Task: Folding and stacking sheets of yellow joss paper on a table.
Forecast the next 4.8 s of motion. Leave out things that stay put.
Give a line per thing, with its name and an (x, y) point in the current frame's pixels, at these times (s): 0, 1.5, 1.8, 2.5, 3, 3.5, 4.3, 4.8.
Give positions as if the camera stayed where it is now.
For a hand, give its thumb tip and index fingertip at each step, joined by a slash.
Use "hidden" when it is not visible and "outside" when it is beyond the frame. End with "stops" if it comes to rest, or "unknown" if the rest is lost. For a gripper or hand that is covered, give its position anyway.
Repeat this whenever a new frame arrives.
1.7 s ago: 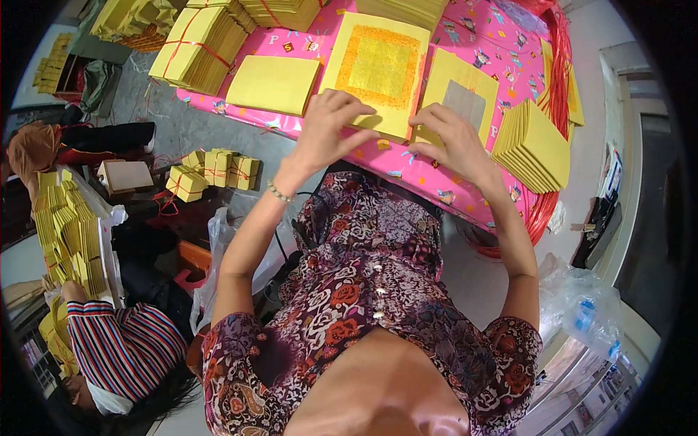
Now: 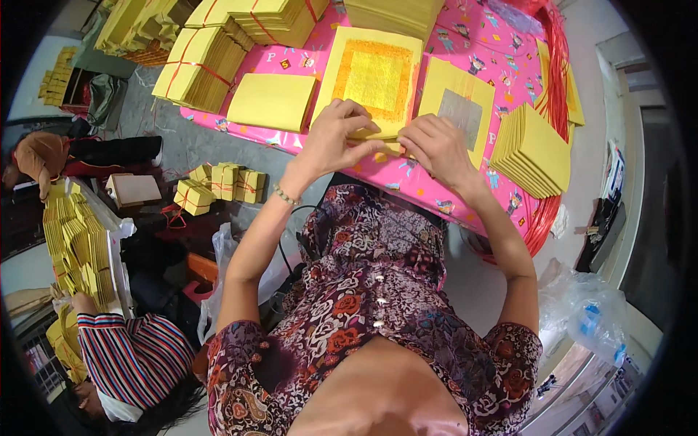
bunch of yellow gold-foil joss paper: (372, 80) (367, 58) (368, 56) (364, 56) (366, 56) (375, 56) stops
left hand: (378, 142)/(375, 130) (398, 102)/(391, 65) (397, 106)/(390, 68) (395, 116)/(385, 76) (393, 116)/(385, 79) (388, 117)/(383, 79) (367, 113)/(362, 73) unknown
right hand: (403, 143)/(408, 136) (375, 37)/(374, 35) (371, 38)/(370, 35) (370, 39)/(369, 36) (377, 42)/(374, 31) (393, 124)/(395, 82) unknown

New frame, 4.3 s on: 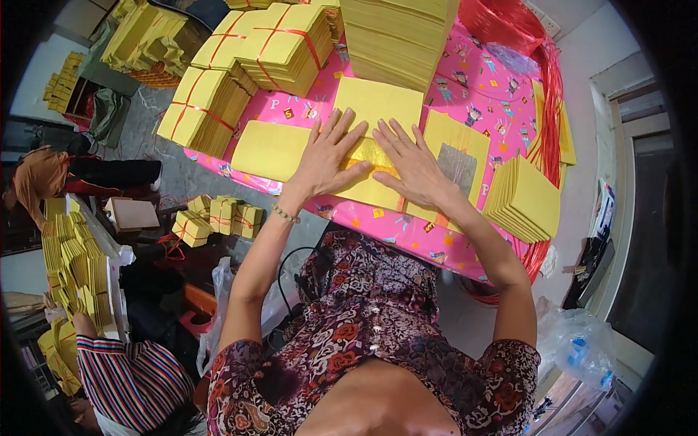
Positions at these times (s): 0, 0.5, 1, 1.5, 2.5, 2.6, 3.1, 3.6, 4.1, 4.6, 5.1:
bunch of yellow gold-foil joss paper: (377, 108) (377, 108) (376, 107) (377, 104) (275, 138) (275, 140) (276, 147) stops
bunch of yellow gold-foil joss paper: (369, 172) (369, 172) (369, 172) (369, 172) (369, 172) (369, 172) (369, 172) (369, 172) (369, 172) (369, 172) (381, 162)

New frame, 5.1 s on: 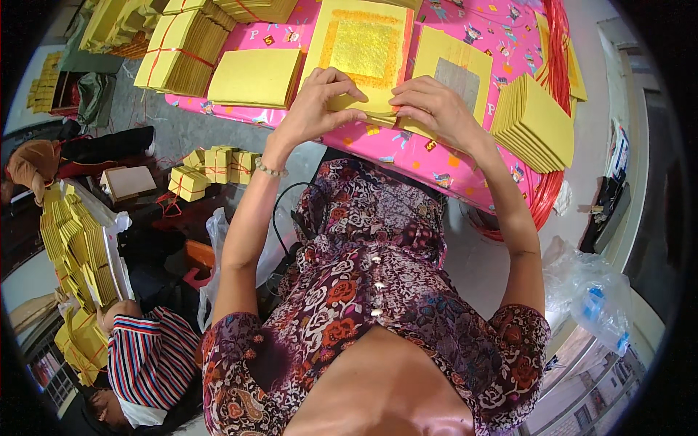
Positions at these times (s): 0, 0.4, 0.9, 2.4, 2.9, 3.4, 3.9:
right hand: (402, 113)/(398, 101) (403, 108)/(400, 100) (403, 106)/(397, 101) (392, 109)/(400, 99) (394, 125)/(407, 110) (392, 122)/(400, 118) (388, 105)/(398, 101)

